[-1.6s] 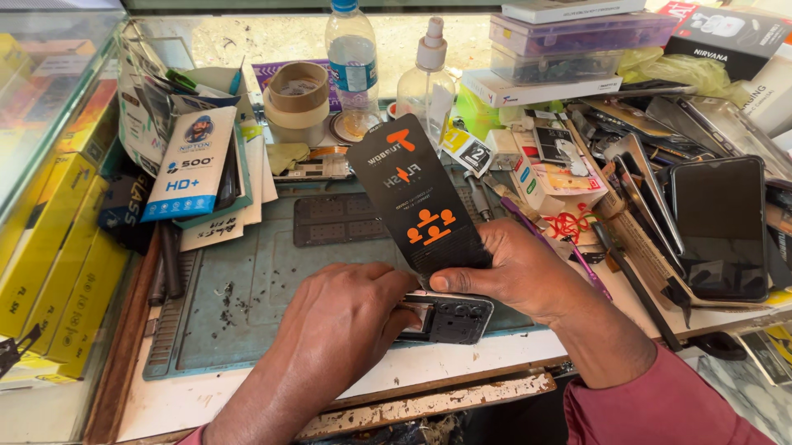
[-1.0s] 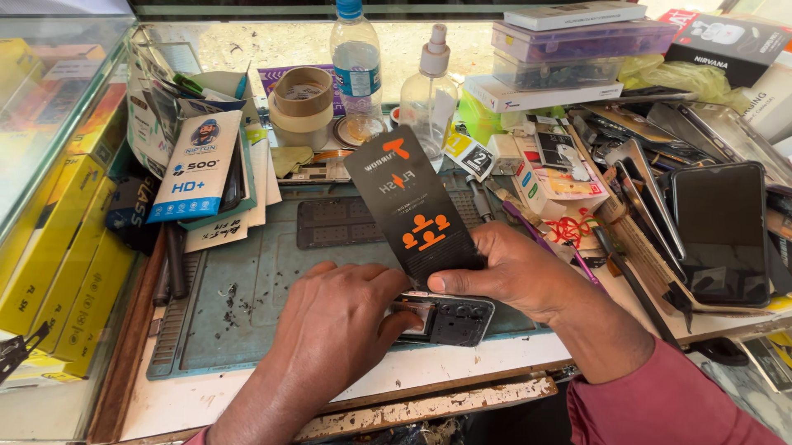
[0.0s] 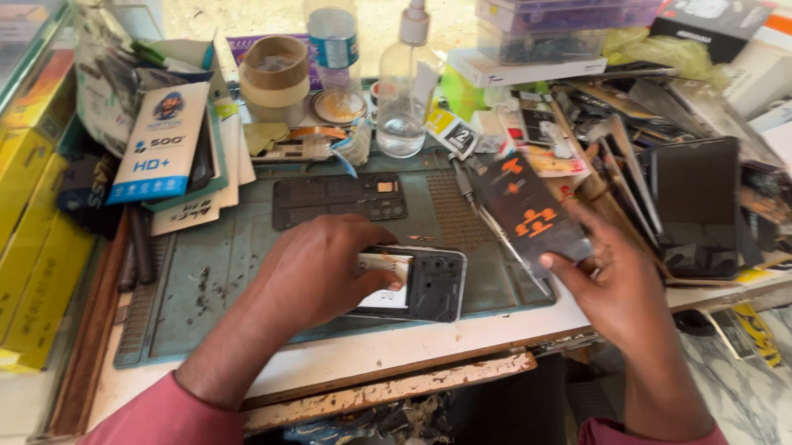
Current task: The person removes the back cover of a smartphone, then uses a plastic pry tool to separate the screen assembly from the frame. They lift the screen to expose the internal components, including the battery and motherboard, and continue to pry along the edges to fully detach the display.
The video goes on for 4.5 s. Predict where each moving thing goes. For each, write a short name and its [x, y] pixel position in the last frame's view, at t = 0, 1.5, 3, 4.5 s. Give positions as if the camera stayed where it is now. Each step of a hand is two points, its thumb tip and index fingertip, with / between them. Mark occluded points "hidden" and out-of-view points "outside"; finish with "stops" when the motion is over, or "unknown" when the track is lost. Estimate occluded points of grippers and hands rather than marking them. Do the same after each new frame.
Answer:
black card with orange print: [527, 210] [501, 218] stops
black and silver phone frame: [386, 282] [375, 292] [374, 255] [363, 245]
phone body with exposed battery: [386, 284] [375, 296] stops
left hand: [393, 289]/[389, 248] [376, 340]/[379, 237] [382, 258]/[360, 265] [369, 236]/[358, 251]
right hand: [545, 260]/[566, 200] [441, 318]/[445, 270] [416, 289]/[413, 274] [404, 283]/[406, 270]

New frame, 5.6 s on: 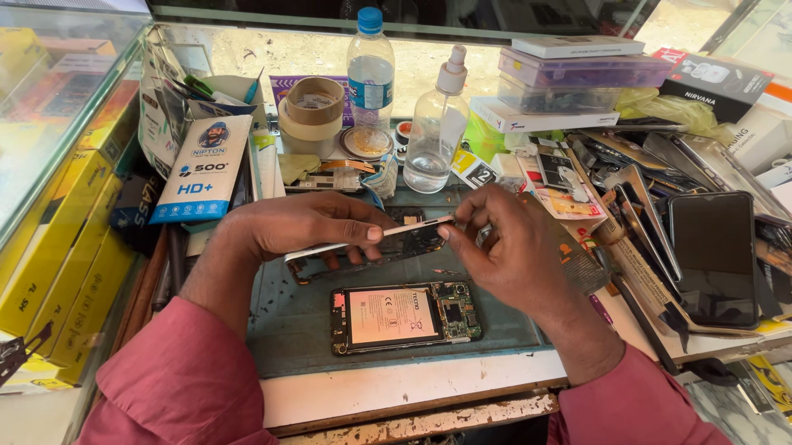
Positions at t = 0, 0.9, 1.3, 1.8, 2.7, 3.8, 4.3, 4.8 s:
black and silver phone frame: [371, 247] [373, 260] [373, 260] [373, 261] [377, 254] [386, 270] stops
left hand: [382, 235]/[394, 232] [381, 244]/[390, 242] [383, 241]/[389, 241] [384, 243]/[390, 239] [384, 238]/[392, 240] [395, 249]/[397, 258] [398, 248]/[396, 268] [395, 244]/[394, 271]
right hand: [443, 229]/[464, 216] [436, 302]/[442, 293] [437, 305]/[443, 293] [439, 300]/[440, 290] [440, 296]/[441, 285] [423, 296]/[437, 290] [421, 296]/[422, 286] [399, 308]/[407, 299]

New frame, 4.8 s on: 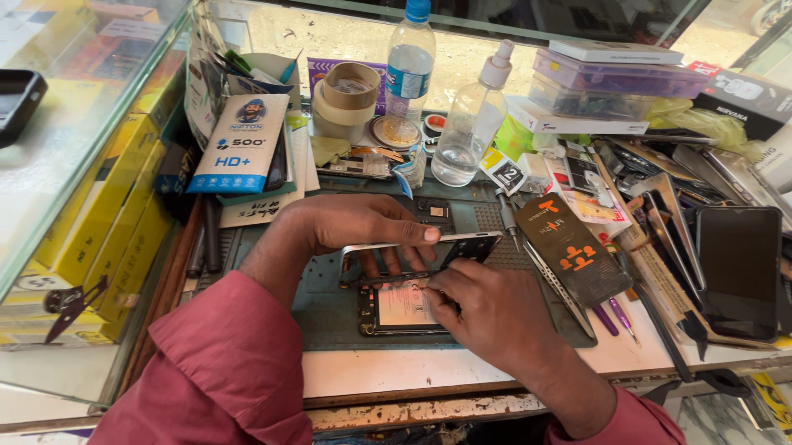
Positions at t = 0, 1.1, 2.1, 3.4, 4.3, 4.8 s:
black and silver phone frame: [420, 258] [423, 254] [416, 244] [437, 262] [447, 261] [447, 262]
left hand: [433, 235]/[424, 262] [431, 227]/[437, 246] [424, 201]/[441, 237] [439, 276]/[446, 258] [444, 271]/[450, 265] [453, 277]/[455, 260]
right hand: [429, 298]/[437, 291] [434, 294]/[437, 279] [442, 289]/[439, 266] [471, 281]/[482, 263] [471, 286]/[469, 271] [470, 280]/[473, 269]

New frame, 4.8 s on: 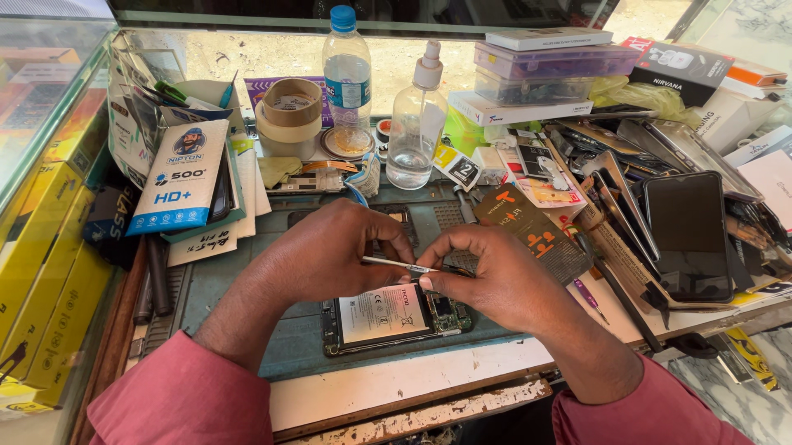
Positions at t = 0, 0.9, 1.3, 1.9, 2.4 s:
black and silver phone frame: [398, 268] [383, 302] [381, 303] [383, 305] [387, 301]
left hand: [404, 283]/[404, 265] [379, 301]/[391, 287] [377, 338]/[390, 323] [380, 336]/[391, 328] [383, 327]/[396, 317]
right hand: [424, 282]/[427, 271] [414, 337]/[410, 324] stops

